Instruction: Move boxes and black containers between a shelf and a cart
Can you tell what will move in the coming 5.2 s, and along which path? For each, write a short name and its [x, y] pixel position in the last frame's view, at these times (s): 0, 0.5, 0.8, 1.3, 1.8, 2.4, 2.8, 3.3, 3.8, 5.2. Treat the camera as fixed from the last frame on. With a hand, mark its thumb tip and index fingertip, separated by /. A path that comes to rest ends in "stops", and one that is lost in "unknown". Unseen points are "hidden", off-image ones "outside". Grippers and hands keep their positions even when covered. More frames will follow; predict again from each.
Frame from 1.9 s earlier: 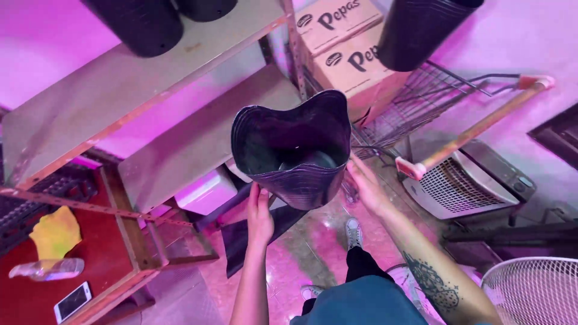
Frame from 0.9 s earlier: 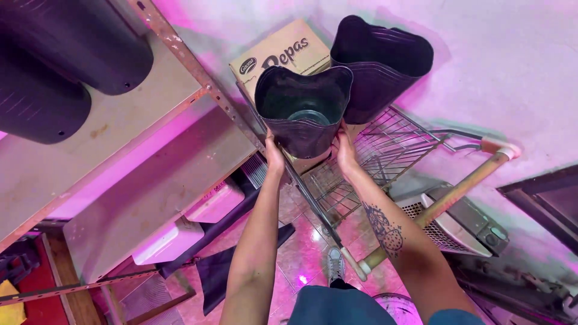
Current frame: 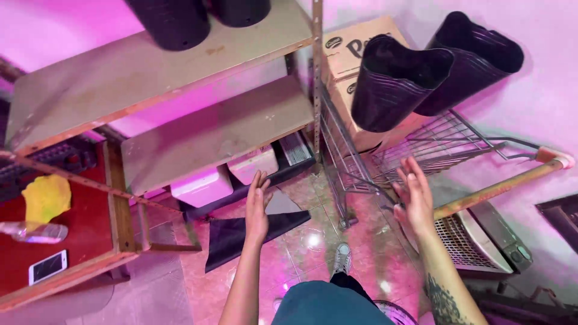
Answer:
round black plastic pot: [172, 20] [172, 20] [172, 20] [172, 20] outside [143, 15] [199, 69] [369, 50] outside [403, 11]
left hand: [258, 189]/[258, 171] [169, 262]/[162, 239] [126, 226]/[117, 205] [101, 76]/[100, 66] [115, 1]/[115, 1] [102, 34]/[99, 29] [158, 121]/[148, 98] [310, 29]/[304, 3] outside outside
right hand: [410, 176]/[412, 158] [286, 214]/[283, 194] [235, 166]/[233, 145] [206, 27]/[212, 21] outside [178, 11]/[184, 7] [249, 88]/[254, 72] [449, 27]/[434, 19] outside [454, 2]/outside

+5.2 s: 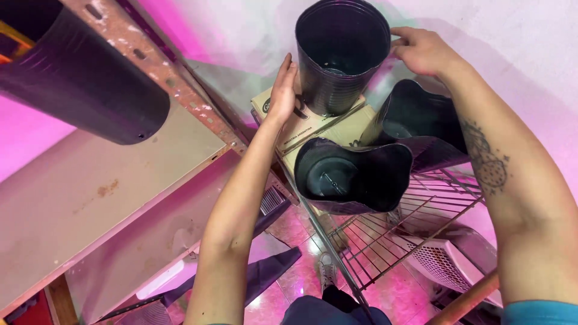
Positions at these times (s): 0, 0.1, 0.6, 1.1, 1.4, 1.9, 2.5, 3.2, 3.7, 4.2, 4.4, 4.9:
black pot holding yellow sprayer: [81, 77] [81, 77] [81, 77] [81, 77] [81, 77] [81, 77] [91, 86] [41, 159] [32, 321] [213, 302] [276, 243] [292, 108]
left hand: [293, 65]/[289, 54] [290, 73]/[287, 56] [190, 252]/[197, 206] outside outside outside/[9, 186] [36, 107]/[46, 89] outside/[14, 170] outside/[19, 324] outside/[145, 270] [170, 284]/[176, 186] [233, 99]/[224, 67]
right hand: [398, 51]/[390, 36] [404, 51]/[403, 26] [325, 190]/[324, 158] [193, 315]/[199, 275] [137, 300]/[149, 257] [135, 120]/[160, 95] [119, 55]/[132, 48] [75, 135]/[104, 105] [119, 307]/[118, 265] [293, 297]/[268, 255] [352, 207]/[326, 188] [336, 62]/[310, 64]

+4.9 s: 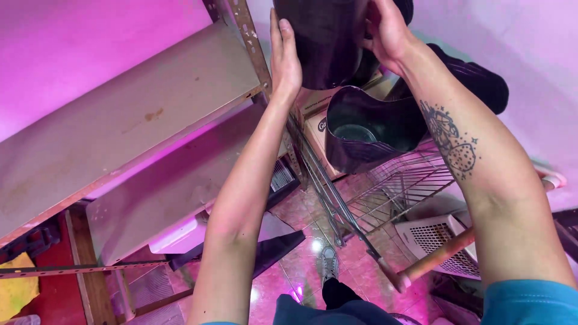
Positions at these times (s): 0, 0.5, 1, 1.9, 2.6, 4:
black pot holding yellow sprayer: [327, 41] [311, 57] [312, 64] [322, 62] stops
left hand: [282, 24]/[271, 8] [286, 73]/[280, 60] [287, 88]/[282, 73] [280, 104]/[273, 90] [139, 317]/[139, 265] outside
right hand: outside [342, 51]/[332, 53] [342, 63]/[332, 63] [384, 40]/[383, 33] [359, 240]/[352, 201] outside

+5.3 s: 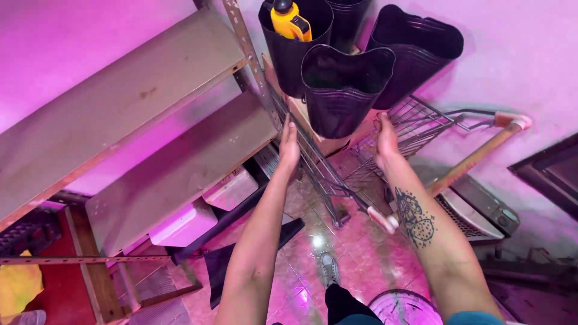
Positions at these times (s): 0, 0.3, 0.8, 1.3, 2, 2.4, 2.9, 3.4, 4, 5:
black plastic pot with bent rim: [343, 90] [343, 90] [345, 90] [239, 106] outside outside outside outside outside outside
left hand: [291, 124]/[288, 114] [298, 109]/[301, 100] [298, 111]/[300, 111] [205, 173]/[186, 152] outside outside outside outside [143, 200]/[142, 179] [377, 106]/[347, 75]
right hand: [385, 112]/[381, 113] [382, 103]/[376, 108] [380, 111]/[374, 108] [284, 139]/[283, 117] [19, 199]/[23, 151] outside outside outside [207, 187]/[211, 156] [397, 106]/[430, 85]

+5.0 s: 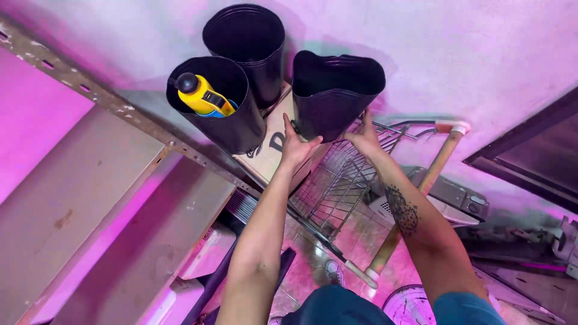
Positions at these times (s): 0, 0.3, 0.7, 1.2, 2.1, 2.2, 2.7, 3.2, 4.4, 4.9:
black plastic pot with wavy rim: [334, 93] [335, 91] [342, 74] [251, 122] outside outside outside outside outside outside
left hand: [321, 139]/[282, 114] [328, 135]/[291, 108] [327, 128]/[289, 97] [249, 213]/[191, 185] outside outside outside outside [200, 220]/[186, 196] [203, 134]/[195, 130]
right hand: [341, 133]/[366, 103] [333, 136]/[353, 107] [341, 129]/[366, 98] [307, 179]/[313, 138] outside outside outside outside [253, 190]/[262, 163] [255, 145]/[269, 108]

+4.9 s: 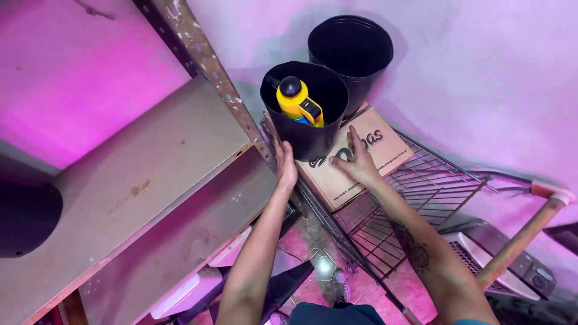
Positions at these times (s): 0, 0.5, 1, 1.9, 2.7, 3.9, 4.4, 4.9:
black pot holding yellow sprayer: [305, 108] [302, 108] [325, 108] [128, 176] [59, 145] [55, 138] stops
left hand: [284, 139]/[273, 131] [274, 136]/[274, 131] [295, 155]/[289, 141] [124, 268]/[87, 249] [62, 192]/[42, 182] [97, 256]/[75, 229] [287, 179]/[276, 151] [330, 115]/[294, 89]
right hand: [330, 161]/[352, 127] [309, 156]/[339, 116] [329, 174]/[357, 125] [156, 258]/[171, 183] [82, 190]/[99, 133] [168, 245]/[168, 202] [351, 172]/[358, 152] [359, 115]/[381, 87]

